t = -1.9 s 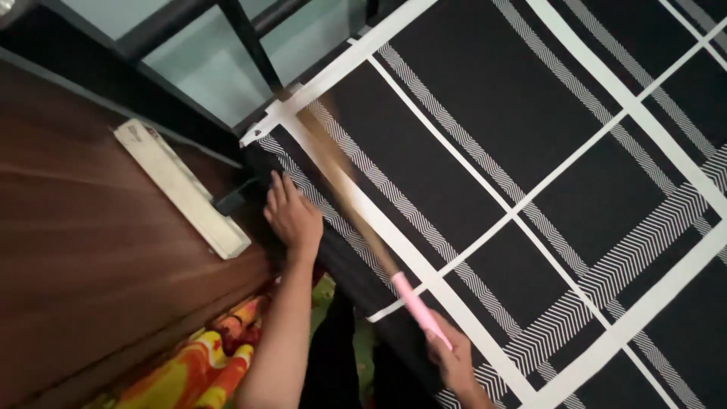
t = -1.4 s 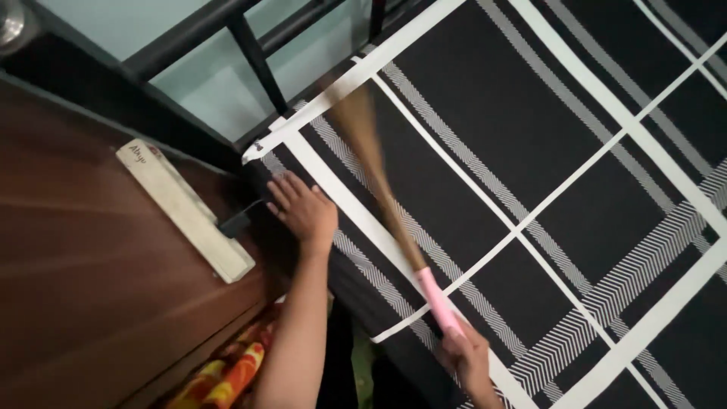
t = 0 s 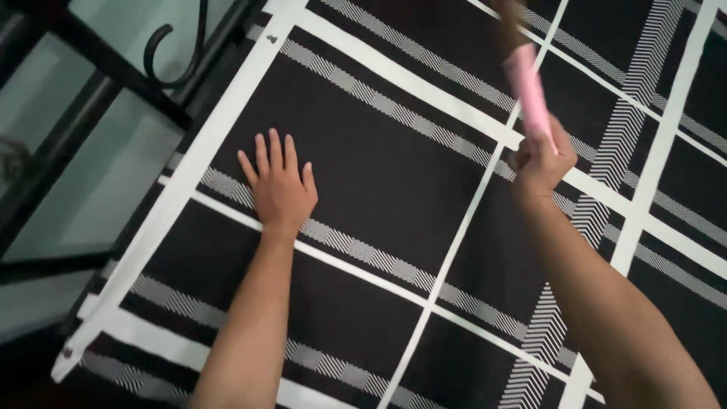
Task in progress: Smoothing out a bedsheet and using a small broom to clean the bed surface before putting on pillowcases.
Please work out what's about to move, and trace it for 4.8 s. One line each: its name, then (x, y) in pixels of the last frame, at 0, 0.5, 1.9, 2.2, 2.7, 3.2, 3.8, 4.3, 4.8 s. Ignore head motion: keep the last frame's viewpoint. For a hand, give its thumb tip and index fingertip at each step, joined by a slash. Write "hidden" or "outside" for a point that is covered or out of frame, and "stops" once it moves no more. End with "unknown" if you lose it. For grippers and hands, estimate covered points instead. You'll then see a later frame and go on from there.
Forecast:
small broom with pink handle: (511, 23) outside (635, 392) (597, 395) outside outside outside outside hidden
left hand: (308, 165)/(287, 135) (304, 172)/(289, 141) (329, 362)/(301, 339) outside/(409, 407) outside outside outside outside outside
right hand: (528, 129)/(521, 111) (454, 62)/(450, 58) outside outside outside outside outside outside outside

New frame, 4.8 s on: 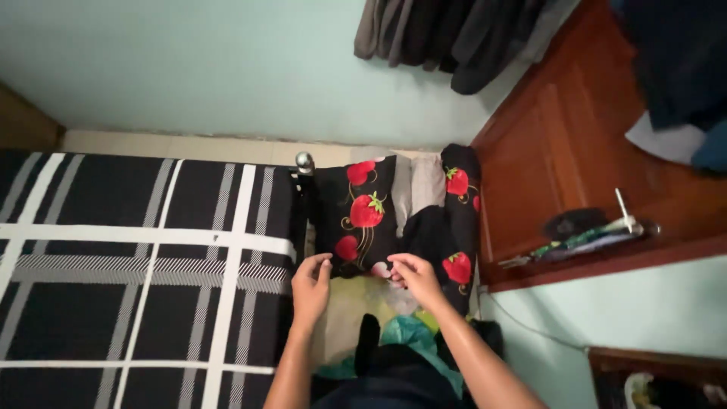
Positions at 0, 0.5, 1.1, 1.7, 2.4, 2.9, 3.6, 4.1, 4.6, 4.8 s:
black pillow with strawberry and hearts: (356, 216) (356, 216) (356, 216) (356, 216) (360, 218) (361, 215) (409, 143) (278, 184) (194, 263) (194, 263)
left hand: (327, 262)/(328, 256) (329, 219)/(330, 216) (321, 165)/(323, 164) (316, 130)/(315, 129) (311, 135)/(308, 136) (310, 137)/(307, 139) (321, 160)/(305, 159) (239, 217)/(238, 225) (151, 302)/(144, 316) (202, 246)/(197, 252)
right hand: (396, 263)/(389, 259) (383, 224)/(376, 222) (377, 183)/(372, 182) (368, 175)/(367, 176) (361, 193)/(376, 200) (366, 193)/(367, 198) (409, 146)/(418, 150) (282, 109)/(299, 110) (246, 192)/(253, 195) (289, 180)/(296, 188)

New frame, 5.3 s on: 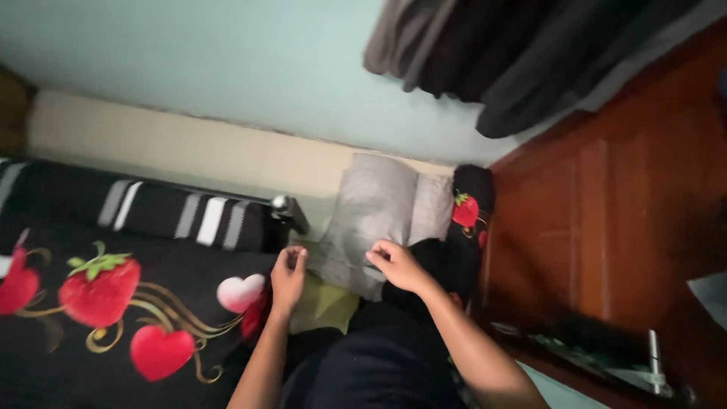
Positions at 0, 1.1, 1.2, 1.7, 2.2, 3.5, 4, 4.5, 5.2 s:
pair of grey checked pillows: (366, 222) (374, 218) (374, 222) (375, 228) (386, 261) (88, 344) (74, 353) stops
black cloth: (432, 261) (432, 261) (432, 261) (430, 259) (461, 250) (92, 344) (190, 231) (295, 182) (295, 182)
left hand: (303, 252)/(302, 251) (348, 241)/(322, 235) (354, 238)/(329, 231) (362, 238)/(355, 235) (370, 248)/(364, 243) outside outside (174, 299)/(156, 287) (334, 215)/(335, 204)
right hand: (368, 254)/(373, 258) (397, 253)/(419, 263) (395, 252)/(410, 262) (416, 266)/(421, 273) (463, 271)/(464, 273) (131, 275)/(153, 262) (214, 176)/(228, 152) (306, 230)/(307, 218) (376, 218)/(375, 214)

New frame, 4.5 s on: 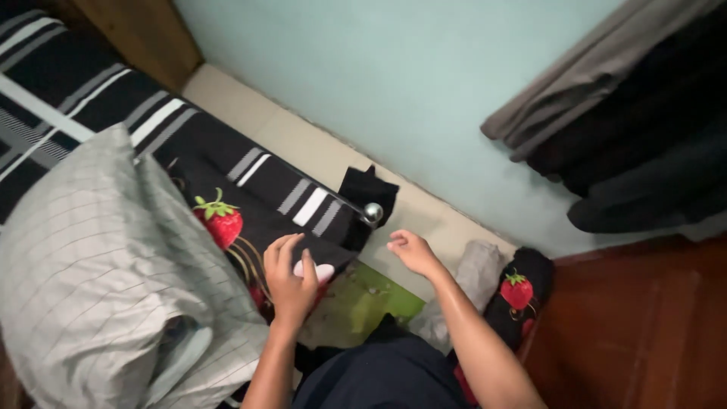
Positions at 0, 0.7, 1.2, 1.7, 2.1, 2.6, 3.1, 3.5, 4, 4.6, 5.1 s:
black cloth: (368, 193) (368, 193) (368, 193) (368, 193) (368, 193) (383, 209) (429, 201) (379, 176) (333, 195) hidden hidden
grey checked bolster: (468, 290) (468, 290) (468, 290) (468, 290) (465, 306) (479, 279) (486, 278) (486, 280) (478, 271) (394, 243) (235, 258)
black strawberry bolster: (511, 309) (511, 309) (511, 309) (511, 309) (504, 313) (519, 278) (530, 256) (537, 249) (519, 225) (396, 133) (224, 145)
left hand: (303, 251)/(298, 236) (428, 241)/(432, 231) (436, 263)/(438, 259) (408, 267)/(405, 259) (390, 246)/(375, 225) (384, 230)/(377, 231) (418, 198)/(419, 190) (348, 175)/(343, 169) (339, 224)/(329, 221) (327, 297)/(320, 257) (190, 344)/(191, 315)
right hand: (390, 245)/(393, 237) (452, 261)/(451, 257) (455, 294)/(473, 299) (456, 320)/(481, 331) (453, 330)/(472, 344) (487, 313)/(494, 320) (513, 312)/(516, 310) (525, 312)/(531, 305) (527, 291)/(531, 280) (481, 251)/(476, 234) (283, 201)/(268, 193)

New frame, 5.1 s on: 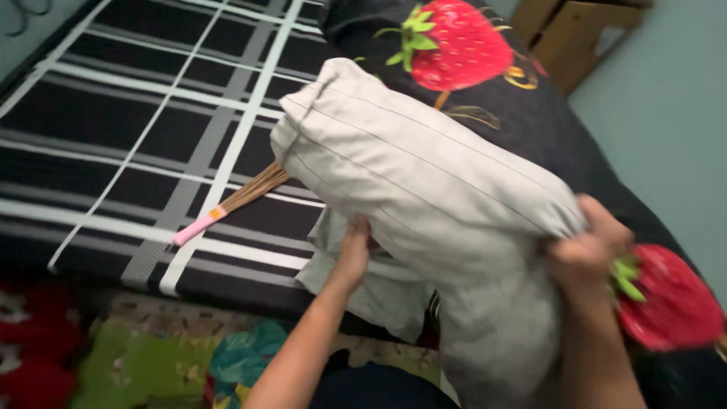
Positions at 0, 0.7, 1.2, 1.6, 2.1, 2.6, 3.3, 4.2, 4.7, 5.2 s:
small broom with pink handle: (244, 195) (244, 195) (244, 195) (244, 195) (244, 195) (244, 195) (243, 200) (181, 209) (30, 187) (97, 166)
grey checked bolster: (454, 216) (372, 248) (377, 252) (367, 266) (354, 245) (358, 248) (352, 264) (334, 206) (292, 197) (281, 177)
black strawberry bolster: (545, 159) (435, 186) (360, 145) stops
left hand: (363, 217)/(376, 208) (285, 268)/(285, 264) (238, 262)/(246, 261) (235, 253)/(241, 254) (246, 237)/(244, 247) (260, 233)/(261, 239) (185, 244)/(173, 232) (102, 251)/(107, 249) outside (124, 234)/(111, 228)
right hand: (568, 225)/(564, 209) (389, 211)/(394, 201) (378, 225)/(383, 204) (336, 252)/(341, 224) (357, 219)/(368, 208) (365, 222)/(374, 211) (317, 241)/(318, 228) (266, 170)/(262, 153) (228, 213)/(229, 200) (93, 233)/(109, 226)

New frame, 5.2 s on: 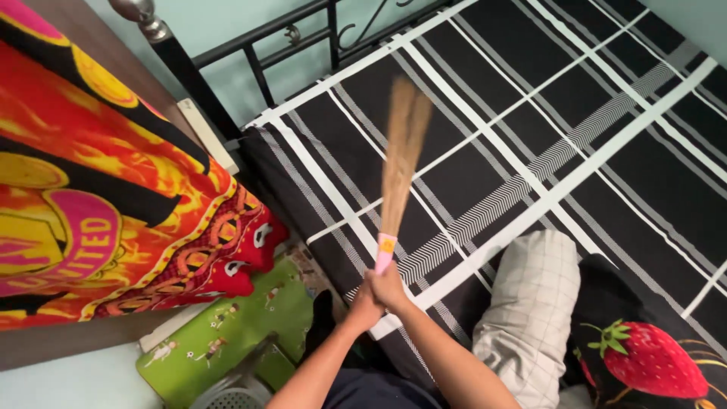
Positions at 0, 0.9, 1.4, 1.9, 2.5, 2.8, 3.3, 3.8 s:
small broom with pink handle: (396, 193) (372, 196) (356, 211) (326, 265) (338, 262) (369, 254) (372, 246) (363, 240)
left hand: (386, 291)/(379, 274) (289, 258)/(291, 256) (291, 256)/(294, 255) (293, 262)/(296, 260) (297, 271)/(300, 269) (300, 278)/(302, 275) stops
right hand: (366, 270)/(375, 263) (375, 256)/(377, 251) (386, 278)/(385, 274) (385, 327)/(377, 318) (392, 326)/(389, 319) (395, 330)/(392, 323) (399, 329)/(398, 321) (396, 314)/(396, 309)

